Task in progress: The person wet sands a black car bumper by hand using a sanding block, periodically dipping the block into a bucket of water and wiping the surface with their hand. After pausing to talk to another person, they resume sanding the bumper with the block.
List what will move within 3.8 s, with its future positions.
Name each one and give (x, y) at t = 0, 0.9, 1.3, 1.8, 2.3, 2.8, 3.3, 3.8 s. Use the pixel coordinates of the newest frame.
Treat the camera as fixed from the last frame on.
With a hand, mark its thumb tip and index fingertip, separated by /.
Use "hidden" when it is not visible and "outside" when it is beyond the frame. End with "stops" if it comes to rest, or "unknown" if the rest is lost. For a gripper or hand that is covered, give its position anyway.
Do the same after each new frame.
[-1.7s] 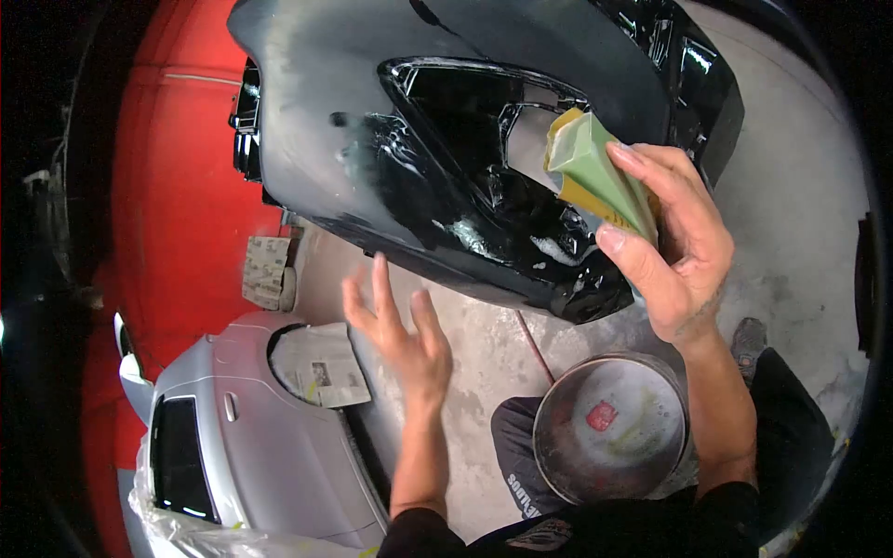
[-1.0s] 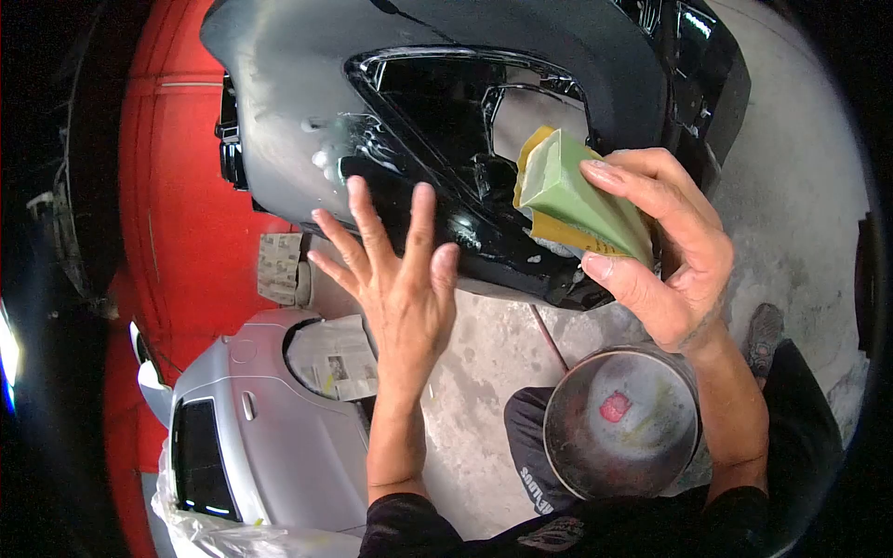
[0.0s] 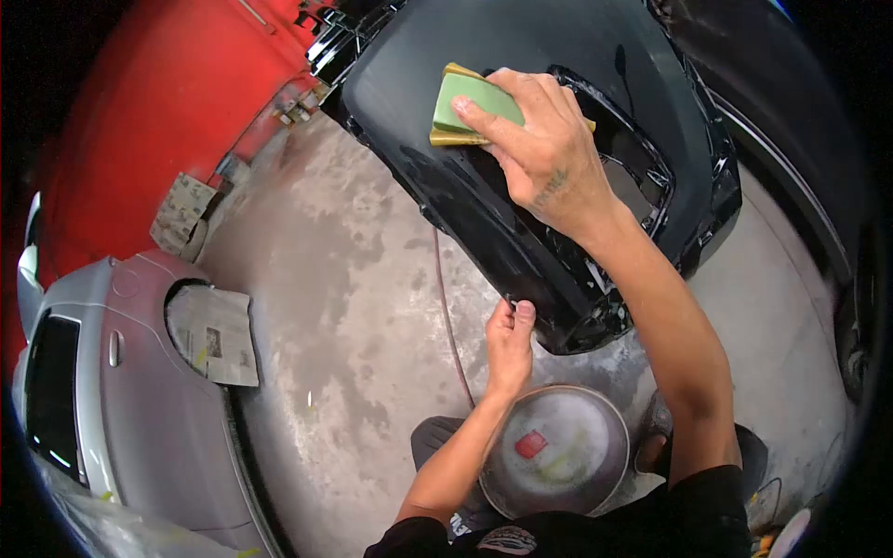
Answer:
green sanding block wrapped in sandpaper: (491, 112) (509, 162) (488, 113) (521, 183) (488, 127) (527, 175) (501, 108) (528, 176)
right hand: (500, 137)/(465, 100) (519, 188)/(487, 157) (495, 137)/(461, 104) (529, 211)/(496, 178) (501, 159)/(465, 126) (524, 184)/(496, 154) (504, 133)/(477, 99) (524, 189)/(498, 156)

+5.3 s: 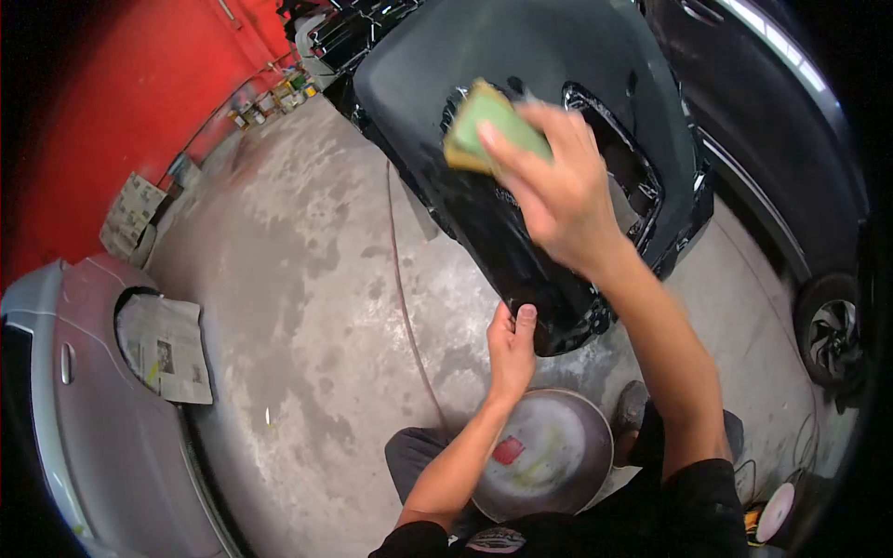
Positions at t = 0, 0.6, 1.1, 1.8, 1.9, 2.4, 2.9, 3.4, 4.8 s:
green sanding block wrapped in sandpaper: (502, 138) (499, 116) (524, 175) (520, 160) (503, 122) (528, 166) (516, 144) (526, 158) (527, 114)
right hand: (510, 171)/(483, 130) (506, 149)/(477, 110) (527, 195)/(496, 163) (526, 186)/(499, 153) (508, 152)/(483, 117) (540, 192)/(510, 160) (526, 180)/(498, 142) (532, 183)/(505, 149) (526, 147)/(511, 110)

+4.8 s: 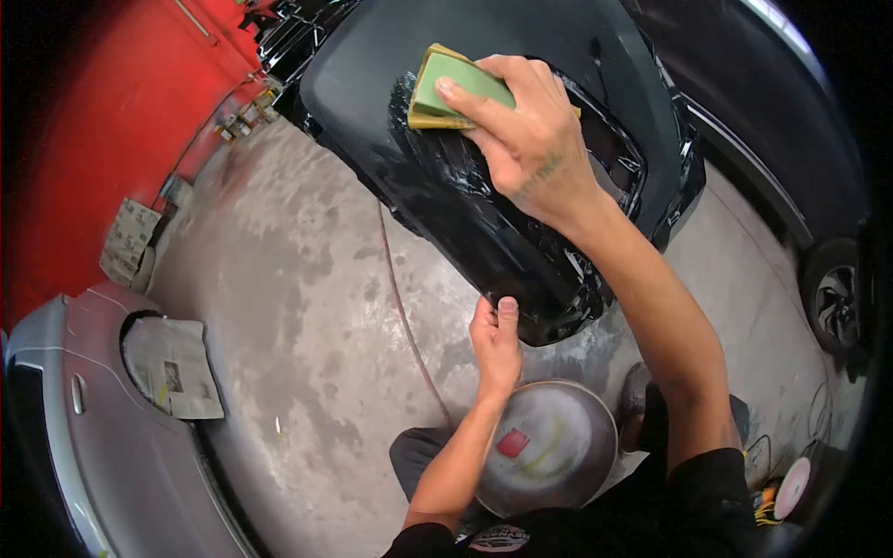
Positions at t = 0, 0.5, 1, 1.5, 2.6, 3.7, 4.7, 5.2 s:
green sanding block wrapped in sandpaper: (473, 96) (508, 150) (483, 110) (505, 139) (499, 127) (495, 118) (508, 131) (485, 148)
right hand: (479, 131)/(453, 95) (503, 168)/(477, 132) (489, 141)/(462, 105) (501, 168)/(479, 128) (517, 157)/(484, 130) (502, 143)/(470, 113) (516, 156)/(485, 125) (512, 180)/(468, 156)

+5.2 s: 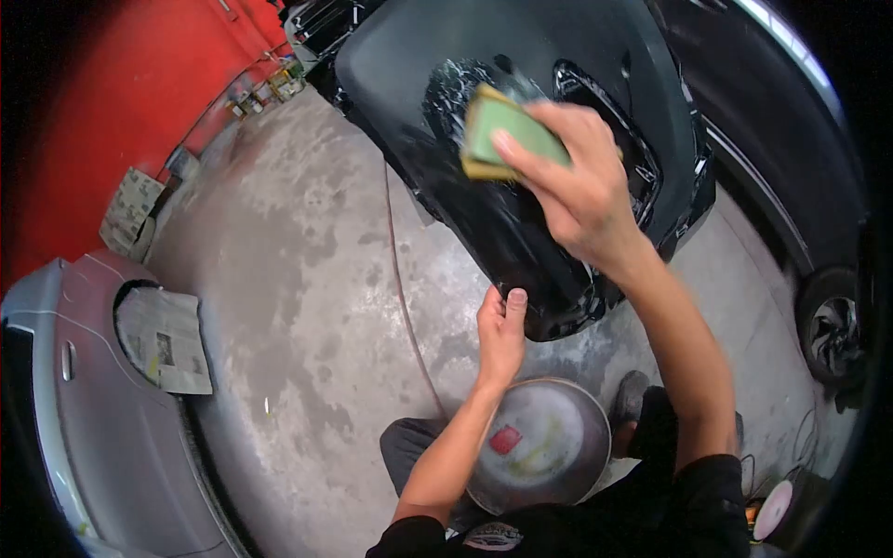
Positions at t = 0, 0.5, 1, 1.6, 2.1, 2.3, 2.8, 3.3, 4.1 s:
green sanding block wrapped in sandpaper: (520, 139) (504, 119) (526, 160) (519, 141) (494, 96) (516, 130) (500, 111) (508, 115) (605, 241)
left hand: (518, 282)/(524, 273) (519, 280)/(525, 270) (516, 278)/(522, 268) (520, 283)/(525, 274) (517, 283)/(524, 272) (517, 281)/(520, 270) (515, 283)/(523, 273) (520, 279)/(526, 272) (457, 129)/(422, 68)
right hand: (542, 173)/(505, 145) (517, 144)/(479, 111) (535, 179)/(500, 149) (530, 169)/(501, 140) (506, 126)/(473, 92) (517, 150)/(482, 120) (527, 135)/(481, 112) (526, 136)/(486, 112) (617, 254)/(598, 208)

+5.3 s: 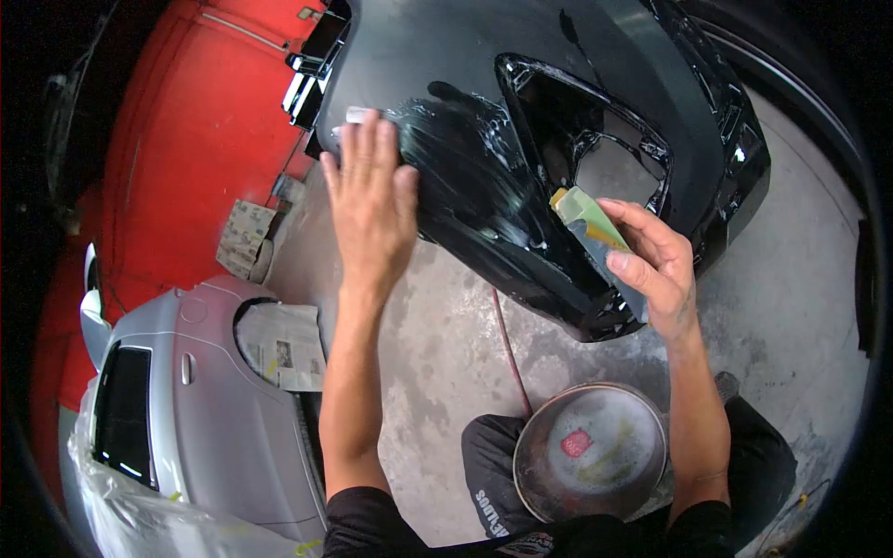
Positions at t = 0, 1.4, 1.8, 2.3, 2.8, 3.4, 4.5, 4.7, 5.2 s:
green sanding block wrapped in sandpaper: (601, 246) (454, 140) (479, 166) (444, 136) (464, 158) (451, 148) (440, 163) (424, 152) (454, 201)
left hand: (409, 164)/(384, 116) (543, 307)/(554, 288) (544, 309)/(557, 290) (545, 310)/(559, 291) (547, 307)/(558, 289) (549, 305)/(559, 287) (547, 307)/(558, 288) (550, 306)/(560, 289) (549, 299)/(558, 286)
right hand: (616, 258)/(597, 201) (487, 172)/(430, 151) (501, 193)/(447, 172) (471, 165)/(416, 147) (481, 183)/(431, 162) (471, 171)/(421, 151) (468, 195)/(418, 177) (450, 172)/(394, 161) (476, 225)/(420, 206)

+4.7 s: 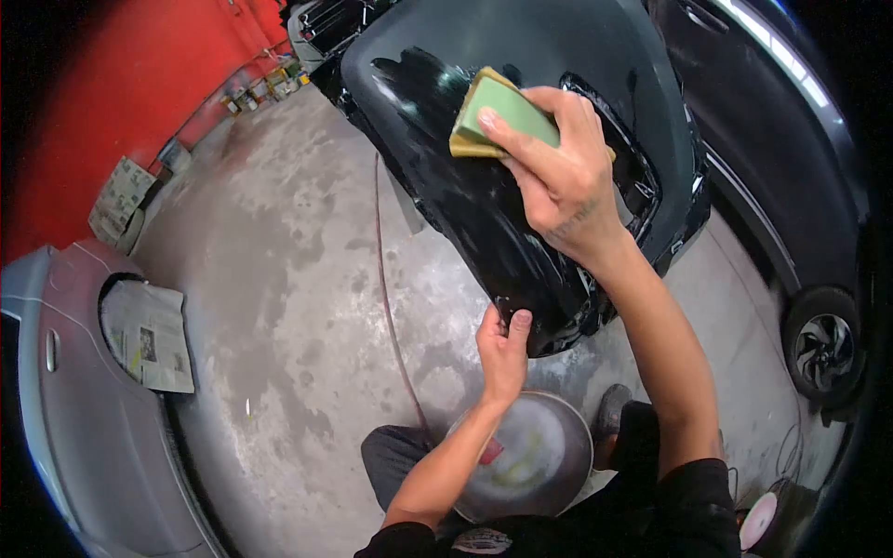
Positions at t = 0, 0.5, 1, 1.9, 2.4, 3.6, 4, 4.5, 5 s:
green sanding block wrapped in sandpaper: (511, 121) (525, 180) (492, 115) (534, 122) (543, 99) (606, 244) (607, 247) (600, 250) (599, 251)
left hand: (524, 307)/(521, 294) (523, 300)/(522, 290) (525, 307)/(524, 296) (520, 305)/(522, 294) (515, 311)/(514, 297) (503, 278)/(530, 206) (480, 222)/(502, 165) (464, 165)/(467, 114) (461, 164)/(469, 124)
right hand: (515, 151)/(484, 116) (525, 210)/(497, 172) (494, 147)/(459, 106) (531, 154)/(513, 117) (536, 131)/(521, 88) (618, 243)/(605, 204) (618, 246)/(607, 206) (611, 251)/(599, 210) (608, 253)/(599, 211)

